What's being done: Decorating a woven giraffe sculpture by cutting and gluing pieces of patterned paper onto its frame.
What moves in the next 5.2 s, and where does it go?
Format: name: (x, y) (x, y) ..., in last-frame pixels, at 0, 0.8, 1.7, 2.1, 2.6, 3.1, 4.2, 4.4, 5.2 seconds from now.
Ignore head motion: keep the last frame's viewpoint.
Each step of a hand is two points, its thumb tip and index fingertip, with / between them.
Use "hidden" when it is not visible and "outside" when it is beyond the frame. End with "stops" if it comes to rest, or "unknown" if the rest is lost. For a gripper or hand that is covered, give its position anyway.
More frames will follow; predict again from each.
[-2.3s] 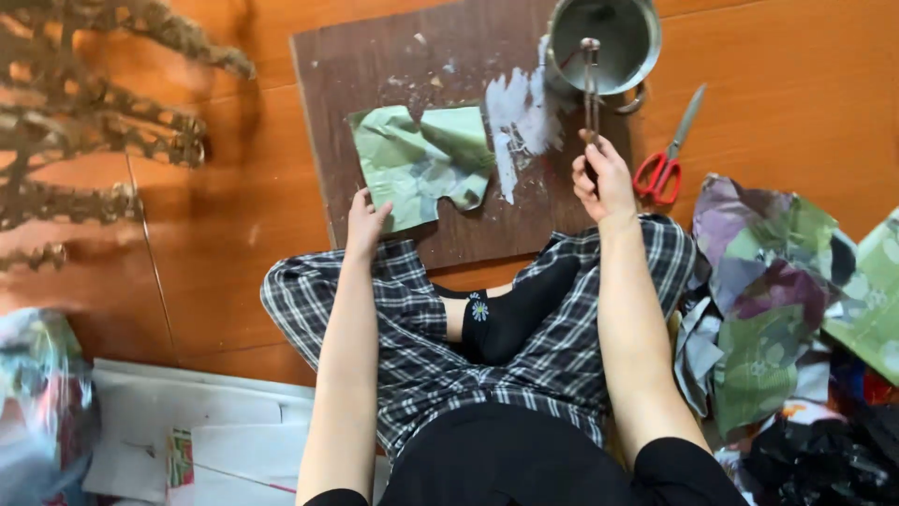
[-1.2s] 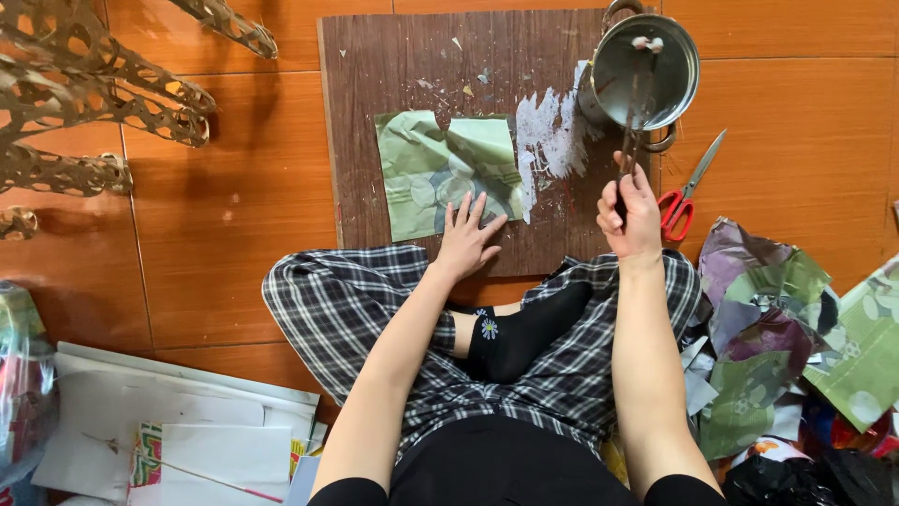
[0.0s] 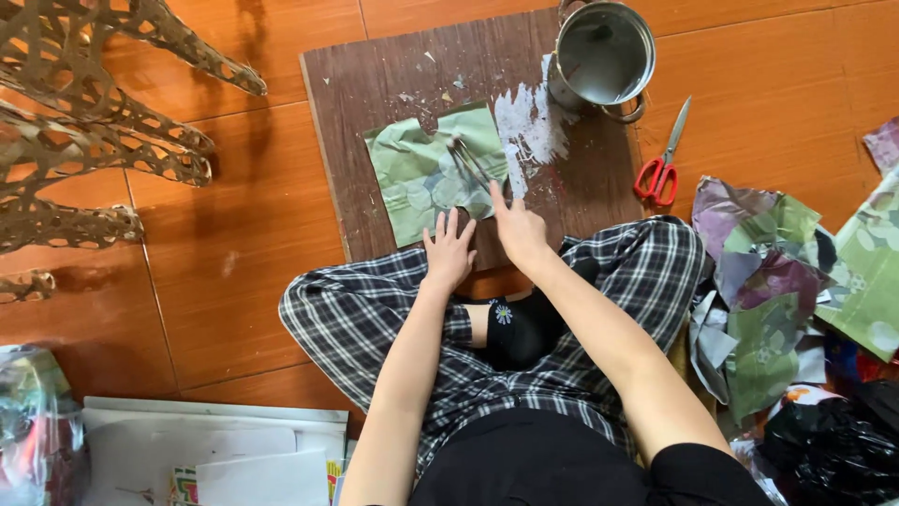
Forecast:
green patterned paper piece with notches: (437, 171) (457, 178) (458, 181) (450, 171) (451, 173) (458, 179) (464, 179) stops
pair of dark chopsticks: (475, 169) (527, 196) (523, 176) (588, 65) (574, 94) (566, 121) (450, 255) (481, 256) (545, 211)
left hand: (475, 253)/(473, 222) (458, 234)/(464, 219) (459, 236)/(463, 222) (439, 215)/(443, 203) (406, 207)/(386, 201) (423, 213)/(412, 213) (413, 218)/(413, 220) stops
right hand: (502, 211)/(492, 181) (556, 253)/(548, 221) (538, 223)/(537, 195) (603, 128)/(597, 110) (582, 138)/(578, 131) (567, 159)/(556, 149) (478, 281)/(469, 266) (510, 282)/(503, 271) (562, 244)/(558, 235)

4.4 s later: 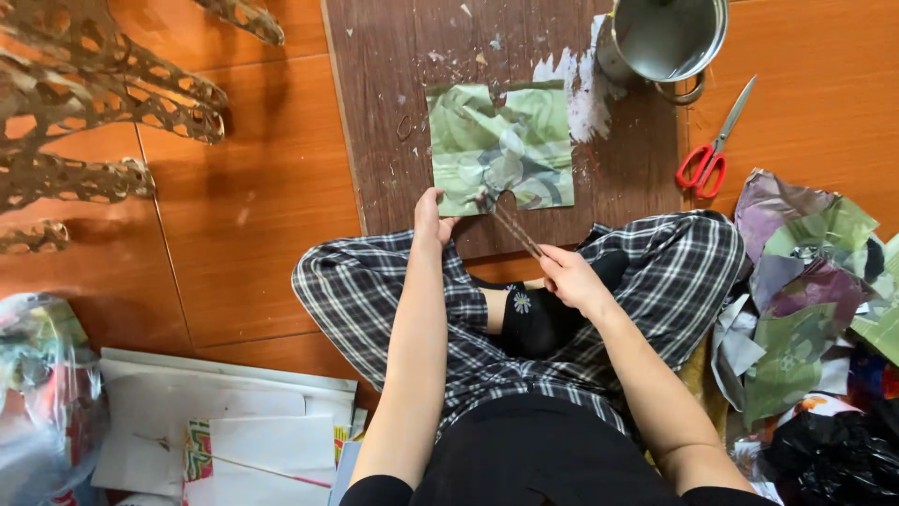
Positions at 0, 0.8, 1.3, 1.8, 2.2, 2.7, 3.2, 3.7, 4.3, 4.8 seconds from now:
pair of dark chopsticks: (514, 228) (594, 184) (495, 115) (494, 126) (502, 112) (567, 157) (590, 181) (580, 196) (515, 198) (505, 204)
left hand: (442, 186)/(442, 186) (446, 182)/(444, 183) (447, 180)/(444, 180) (449, 179)/(443, 179) (444, 180)/(440, 179) (439, 182)/(438, 179) (440, 185)/(439, 182) (438, 188)/(434, 180) (489, 196)/(488, 190) (497, 196)/(496, 194)
right hand: (543, 257)/(535, 245) (604, 222)/(600, 210) (524, 165)/(511, 130) (508, 185)/(502, 152) (532, 161)/(520, 126) (588, 192)/(583, 178) (617, 236)/(603, 208) (596, 247)/(595, 231) (535, 248)/(532, 235) (525, 251)/(525, 236)

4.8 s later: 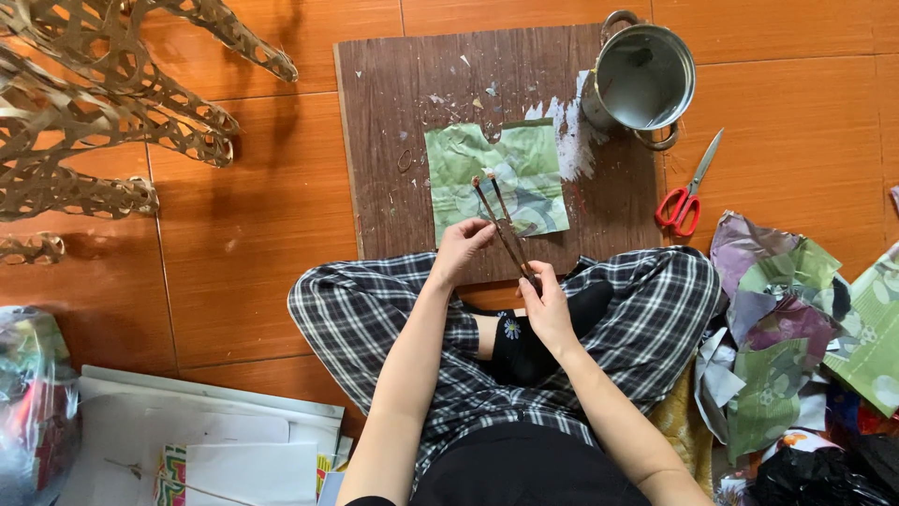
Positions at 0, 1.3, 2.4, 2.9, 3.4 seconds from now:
pair of dark chopsticks: (506, 232) hidden (671, 133) stops
larger woven bamboo animal frame: (190, 17) (190, 17) (190, 17) outside outside
left hand: (496, 227)/(494, 225) (437, 208)/(431, 192) (257, 120)/(250, 94) (71, 121)/(0, 82) (264, 139)/(233, 125)
right hand: (522, 280)/(522, 266) (551, 258)/(560, 245) (617, 188)/(602, 185) (618, 175)/(604, 177) (573, 221)/(560, 225)

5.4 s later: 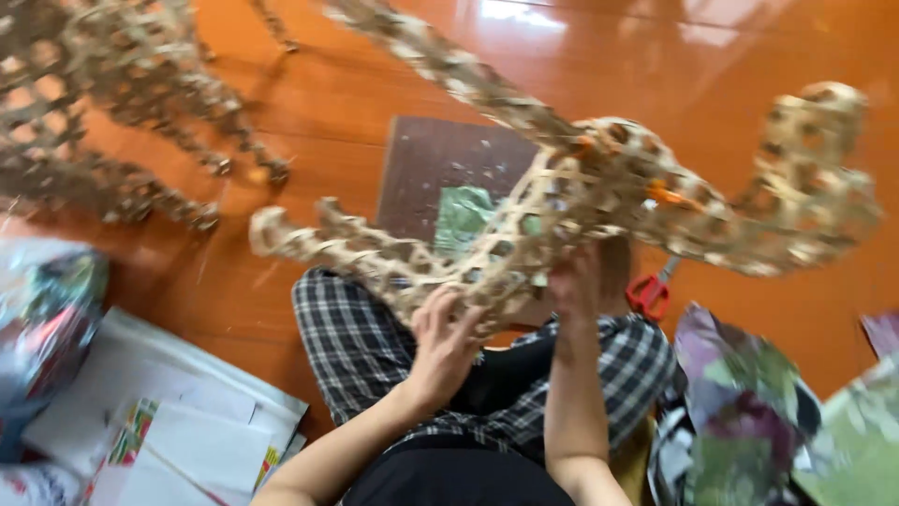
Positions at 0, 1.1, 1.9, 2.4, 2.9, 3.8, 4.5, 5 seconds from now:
green patterned paper piece with notches: (466, 221) (466, 221) (513, 234) (690, 307) (587, 232) (485, 239) (495, 239) (500, 250)
woven bamboo giraffe frame: (548, 211) (303, 164) (389, 188) (432, 223) (449, 237) (442, 233) (434, 240) (437, 243)
left hand: (490, 333)/(485, 306) (205, 252)/(188, 228) (401, 230)/(385, 210) (453, 278)/(466, 261) (469, 313)/(482, 291) (432, 224)/(431, 217) (436, 230)/(432, 232) (440, 231)/(439, 230)
right hand: (582, 233)/(567, 228) (511, 261)/(512, 249) (538, 252)/(545, 237) (694, 346)/(717, 310) (548, 312)/(545, 297) (462, 270)/(447, 262) (562, 206)/(562, 213) (549, 207)/(562, 202)

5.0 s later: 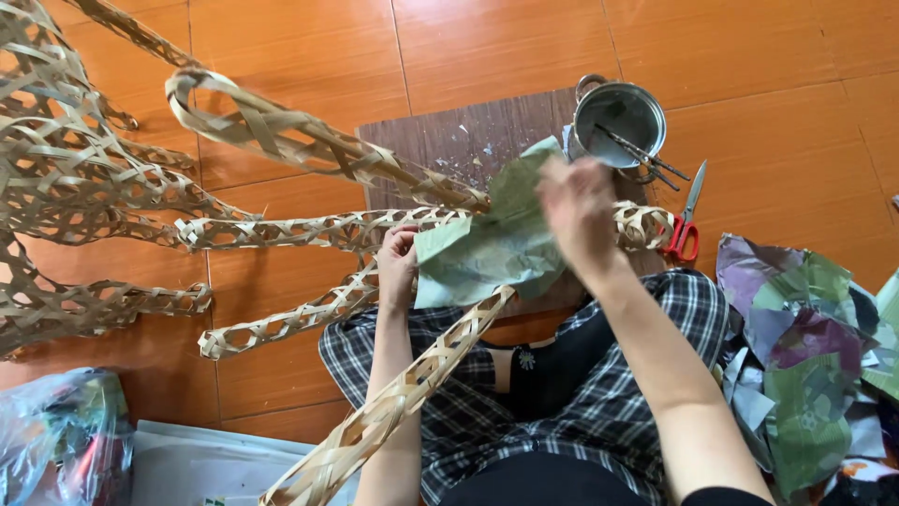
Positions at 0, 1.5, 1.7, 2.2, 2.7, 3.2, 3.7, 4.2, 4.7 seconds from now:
green patterned paper piece with notches: (494, 242) (490, 255) (511, 246) (502, 244) (495, 257) (496, 237) (502, 186) (494, 165) (485, 167)
woven bamboo giraffe frame: (428, 253) (436, 256) (431, 253) (412, 261) (421, 260) (427, 250) (430, 229) (411, 231) (408, 227)
left hand: (428, 239)/(426, 239) (483, 196)/(481, 174) (465, 239)/(455, 214) (465, 244)/(464, 218) (459, 231)/(456, 247) (464, 209)/(456, 227) (471, 221)/(475, 211) (469, 260)/(468, 217) (485, 237)/(485, 211)
right hand: (532, 184)/(544, 176) (484, 287)/(482, 235) (482, 279)/(485, 238) (462, 249)/(467, 231) (478, 280)/(464, 224) (487, 229)/(483, 198) (483, 171)/(486, 151) (489, 153)/(489, 134) (485, 151)/(485, 133)

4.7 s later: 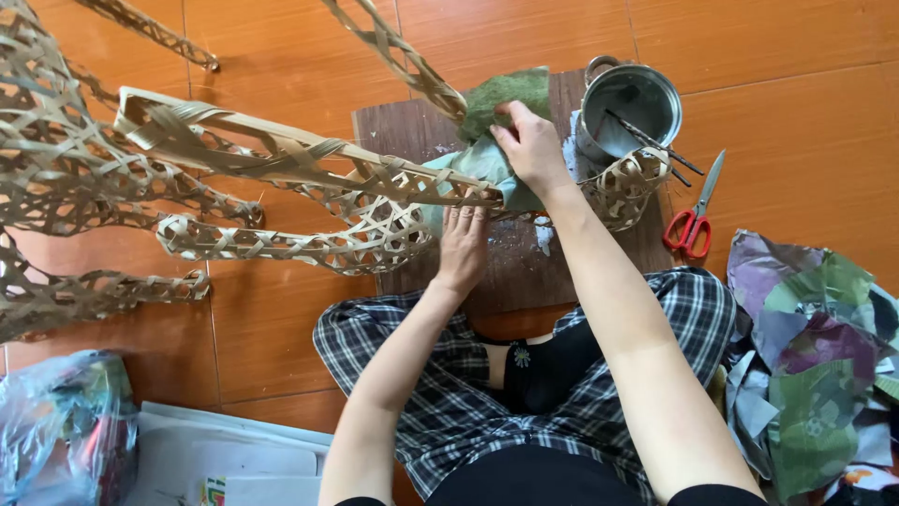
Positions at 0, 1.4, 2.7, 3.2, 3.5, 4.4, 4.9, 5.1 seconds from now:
green patterned paper piece with notches: (489, 148) (500, 197) (518, 246) stops
woven bamboo giraffe frame: (407, 211) (422, 231) (431, 246) stops
left hand: (490, 221)/(489, 194) (466, 214)/(454, 188) (523, 239)/(520, 207) (526, 238)/(517, 213) (526, 235)/(514, 219) stops
right hand: (489, 130)/(490, 109) (509, 188)/(521, 159) (536, 189)/(537, 202) stops

